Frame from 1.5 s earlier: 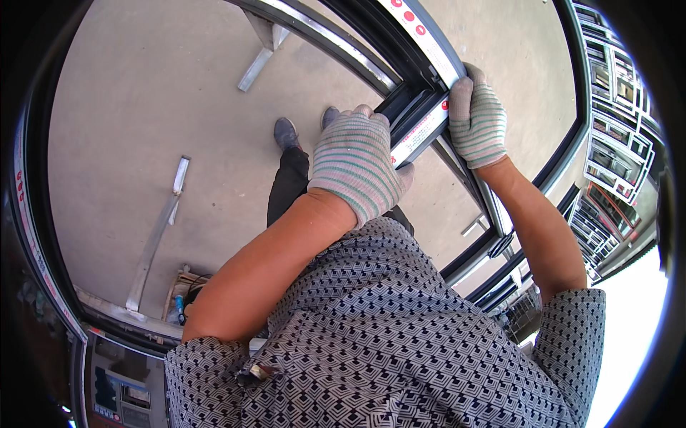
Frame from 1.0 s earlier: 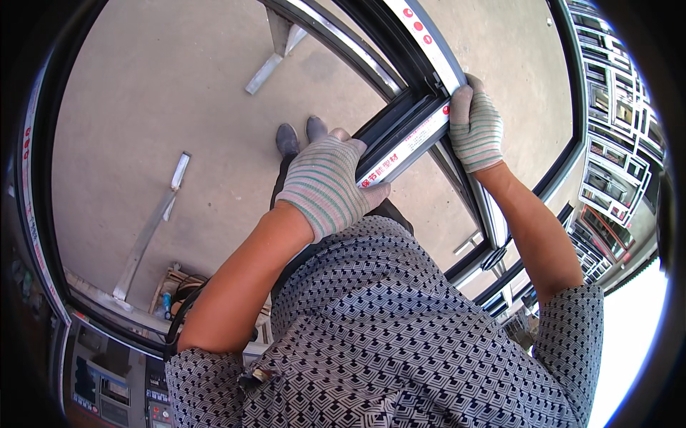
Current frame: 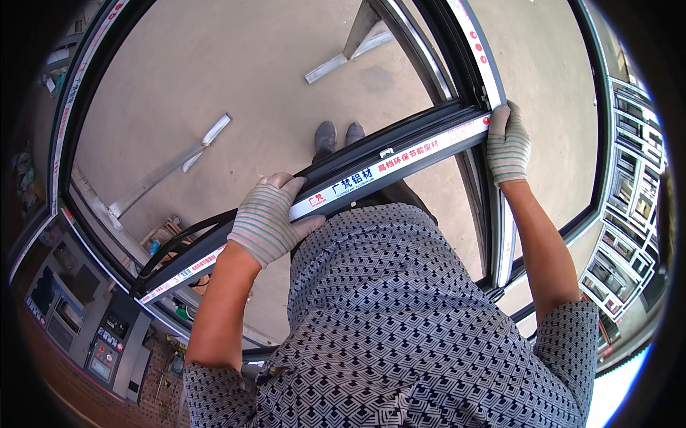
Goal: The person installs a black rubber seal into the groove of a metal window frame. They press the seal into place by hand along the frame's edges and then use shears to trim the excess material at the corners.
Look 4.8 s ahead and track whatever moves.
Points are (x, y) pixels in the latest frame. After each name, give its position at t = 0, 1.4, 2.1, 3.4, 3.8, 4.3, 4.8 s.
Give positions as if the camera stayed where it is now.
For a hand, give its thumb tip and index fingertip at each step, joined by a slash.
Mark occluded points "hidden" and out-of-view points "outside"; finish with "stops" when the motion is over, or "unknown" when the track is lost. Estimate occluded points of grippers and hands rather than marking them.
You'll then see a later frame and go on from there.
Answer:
black rubber seal strip: (300, 177) (316, 168) (300, 191) (327, 163) (334, 161) (256, 208) (223, 211)
left hand: (316, 223)/(299, 181) (338, 206)/(315, 182) (385, 180)/(363, 158) (324, 173)/(323, 170) (331, 170)/(325, 168) (329, 158)/(321, 156) (277, 174)/(272, 176)
right hand: (502, 106)/(504, 102) (502, 106)/(503, 102) (499, 107)/(501, 106) (491, 110)/(496, 109) (494, 109)/(497, 107) (489, 102)/(494, 99) (489, 91)/(493, 86)

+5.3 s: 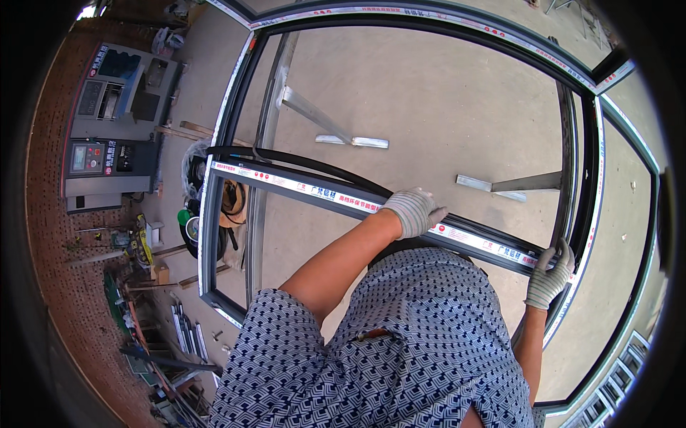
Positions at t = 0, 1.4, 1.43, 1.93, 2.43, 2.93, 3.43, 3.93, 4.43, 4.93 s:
black rubber seal strip: (377, 189) (464, 211) (464, 211) (454, 205) (439, 201) (433, 199) (453, 208) (456, 210) (459, 210) (446, 206)
left hand: (443, 211)/(427, 214) (447, 246)/(450, 208) (447, 245)/(450, 209) (436, 237)/(437, 207) (424, 232)/(433, 205) (420, 228)/(429, 203) (424, 230)/(430, 204) stops
right hand: (552, 249)/(564, 239) (512, 235)/(516, 229) (512, 235)/(515, 229) (485, 233)/(496, 224) (449, 238)/(450, 217) (447, 231)/(445, 219) (488, 252)/(496, 226) (508, 263)/(518, 232) (509, 258)/(518, 237) (462, 232)/(462, 221)

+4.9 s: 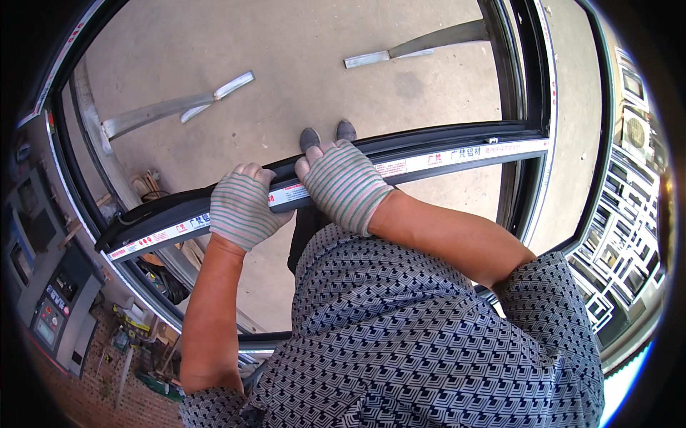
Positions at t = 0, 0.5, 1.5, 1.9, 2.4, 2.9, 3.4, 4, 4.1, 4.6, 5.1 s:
black rubber seal strip: (285, 166) (274, 169) (299, 159) (348, 137) (334, 145) (347, 139) (327, 149) (302, 154) (298, 156) (279, 162) (318, 149)
left hand: (284, 203)/(270, 178) (279, 202)/(267, 177) (291, 201)/(275, 175) (344, 183)/(324, 151) (288, 206)/(268, 166) (290, 202)/(272, 159) (272, 208)/(257, 168) (261, 210)/(246, 172) stops
right hand: (318, 184)/(313, 169) (302, 187)/(300, 177) (371, 180)/(368, 148) (378, 168)/(371, 137) (437, 154)/(436, 124) (407, 162)/(401, 124) (379, 175)/(362, 134) (341, 194)/(324, 146) (336, 196)/(318, 149) (316, 196)/(296, 156) (272, 192)/(264, 179)

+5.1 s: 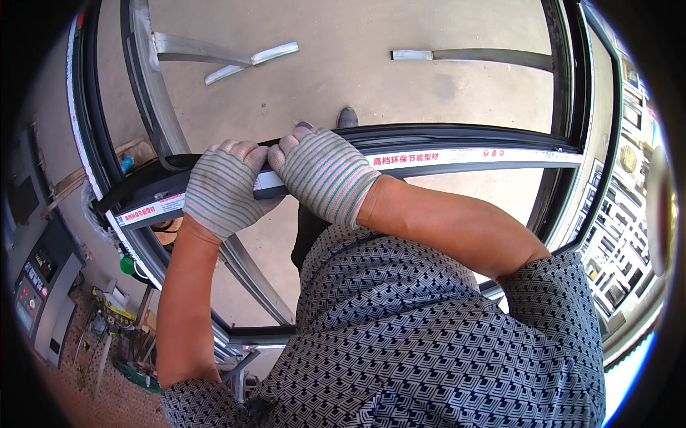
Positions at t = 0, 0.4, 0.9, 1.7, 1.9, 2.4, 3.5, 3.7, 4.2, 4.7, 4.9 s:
black rubber seal strip: (348, 135) (358, 133) (357, 133) (367, 131) (375, 131) (383, 129) (370, 134) (376, 134) (378, 137) (389, 138) (364, 137)
right hand: (293, 173)/(286, 158) (282, 174)/(279, 162) (287, 175)/(286, 164) (318, 169)/(316, 155) (330, 169)/(328, 155) (353, 173)/(350, 142) (405, 179)/(409, 136) (410, 181)/(413, 135) (470, 171)/(478, 133) (453, 167)/(463, 135) (410, 177)/(416, 137)

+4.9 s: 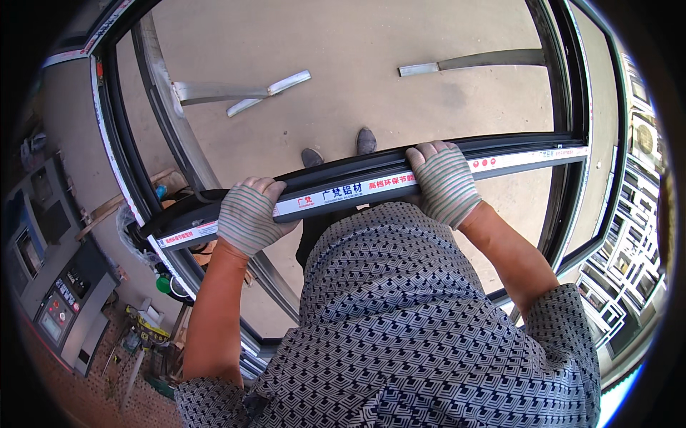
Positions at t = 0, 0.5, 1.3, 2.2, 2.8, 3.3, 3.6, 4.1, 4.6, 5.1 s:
black rubber seal strip: (364, 160) (329, 164) (387, 147) (348, 152) (365, 144) (377, 144) (353, 151) (325, 165) (322, 165) (315, 173)
left hand: (290, 216)/(280, 185) (324, 209)/(310, 175) (344, 205)/(320, 170) (338, 195)/(323, 165) (347, 190)/(329, 160) (350, 191)/(334, 163) (317, 210)/(291, 170) (227, 199)/(225, 193) (232, 196)/(233, 189) (230, 208)/(234, 200)
right hand: (410, 190)/(410, 154) (361, 198)/(354, 163) (435, 179)/(445, 144) (374, 184)/(368, 150) (394, 176)/(400, 145) (432, 169)/(440, 139) (409, 179)/(410, 141) (395, 186)/(393, 147) (368, 195)/(362, 153) (359, 206)/(348, 163)

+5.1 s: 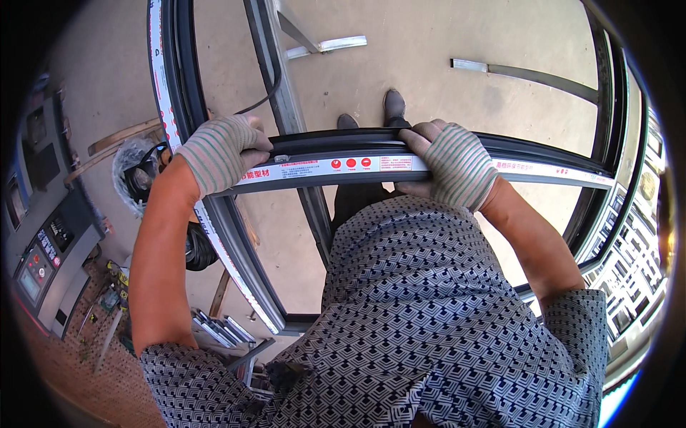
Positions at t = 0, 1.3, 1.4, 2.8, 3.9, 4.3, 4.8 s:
black rubber seal strip: (370, 135) (344, 141) (329, 141) (397, 131) (368, 134) stops
left hand: (257, 156)/(264, 149) (252, 165)/(270, 153) (254, 166)/(269, 152) (315, 181)/(305, 144) stops
right hand: (409, 182)/(407, 132) (380, 189)/(370, 142) (366, 187)/(357, 143) (339, 176)/(325, 148) (343, 176)/(329, 140) (346, 174)/(332, 138) (347, 174)/(338, 143)

